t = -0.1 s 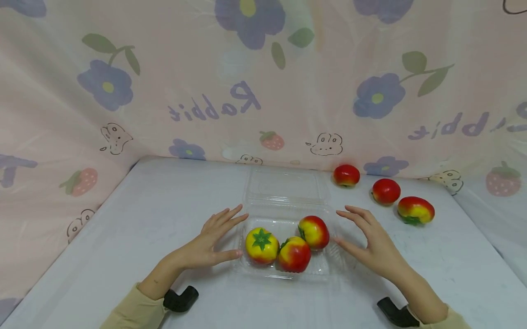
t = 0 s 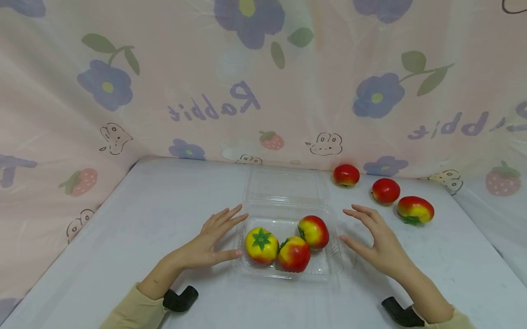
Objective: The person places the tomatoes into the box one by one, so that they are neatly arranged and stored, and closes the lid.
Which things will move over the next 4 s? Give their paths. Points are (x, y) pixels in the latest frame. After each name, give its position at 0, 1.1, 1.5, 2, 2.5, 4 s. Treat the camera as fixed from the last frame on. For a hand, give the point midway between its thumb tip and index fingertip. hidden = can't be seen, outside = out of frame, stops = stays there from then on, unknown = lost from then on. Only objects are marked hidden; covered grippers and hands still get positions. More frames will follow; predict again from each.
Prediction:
right hand: (347, 226) (390, 209) (399, 206) (404, 206) (407, 206) (410, 210)

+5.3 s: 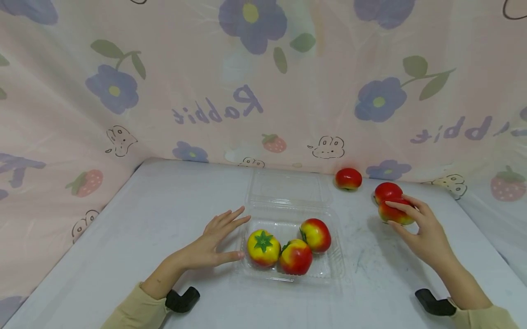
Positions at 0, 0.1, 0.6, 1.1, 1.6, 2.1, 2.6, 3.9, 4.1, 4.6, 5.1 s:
red and yellow tomato: (397, 211) (394, 210) (384, 210) (374, 213) (362, 216) (351, 226) (341, 235) (319, 258) stops
right hand: (395, 215) (393, 215) (382, 217) (373, 221) (363, 226) (352, 236) (343, 243) (326, 260) (326, 261) (334, 252) (350, 238)

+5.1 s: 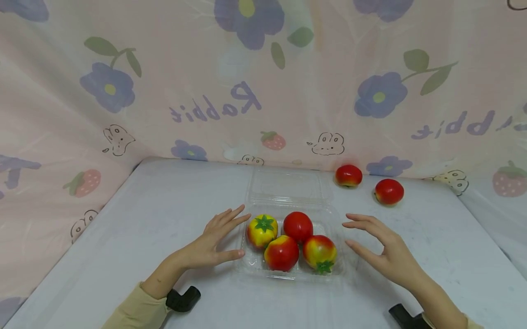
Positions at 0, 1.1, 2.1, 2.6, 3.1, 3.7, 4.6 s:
right hand: (350, 236) (373, 206) (382, 196) (384, 194) (384, 192) stops

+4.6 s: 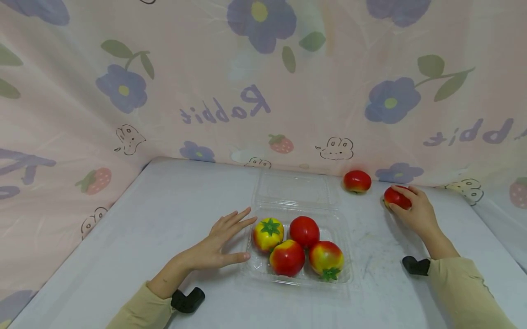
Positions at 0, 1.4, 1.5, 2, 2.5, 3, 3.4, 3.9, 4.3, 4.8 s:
red tomato with yellow patch: (399, 198) (399, 199) (398, 200) (390, 200) (383, 202) (375, 203) (367, 205) (358, 208) (350, 212) (338, 219)
right hand: (397, 197) (399, 201) (398, 201) (391, 204) (384, 208) (376, 210) (369, 212) (360, 216) (352, 219) (344, 222)

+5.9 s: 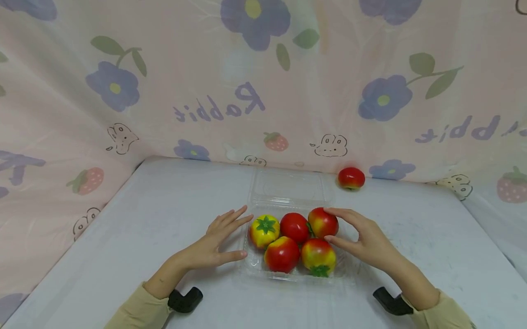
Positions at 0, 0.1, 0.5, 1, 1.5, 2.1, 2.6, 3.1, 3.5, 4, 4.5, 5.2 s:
right hand: (330, 227) (329, 227) (325, 227) (332, 220) (344, 200) (350, 187) (351, 184) (349, 179) (348, 179) (351, 178) (351, 179) (350, 183)

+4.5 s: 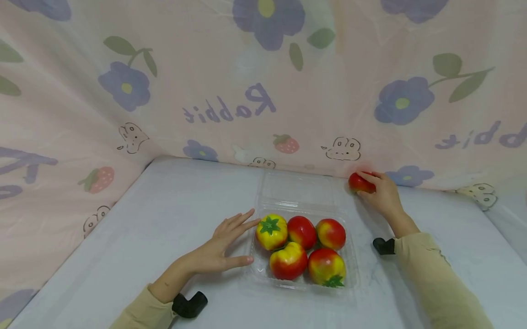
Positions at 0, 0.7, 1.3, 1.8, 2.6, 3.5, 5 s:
red tomato: (362, 183) (360, 186) (356, 193) (352, 201) (334, 213) (308, 228) (272, 253)
right hand: (363, 184) (362, 189) (356, 196) (354, 206) (335, 219) (310, 237) (270, 270)

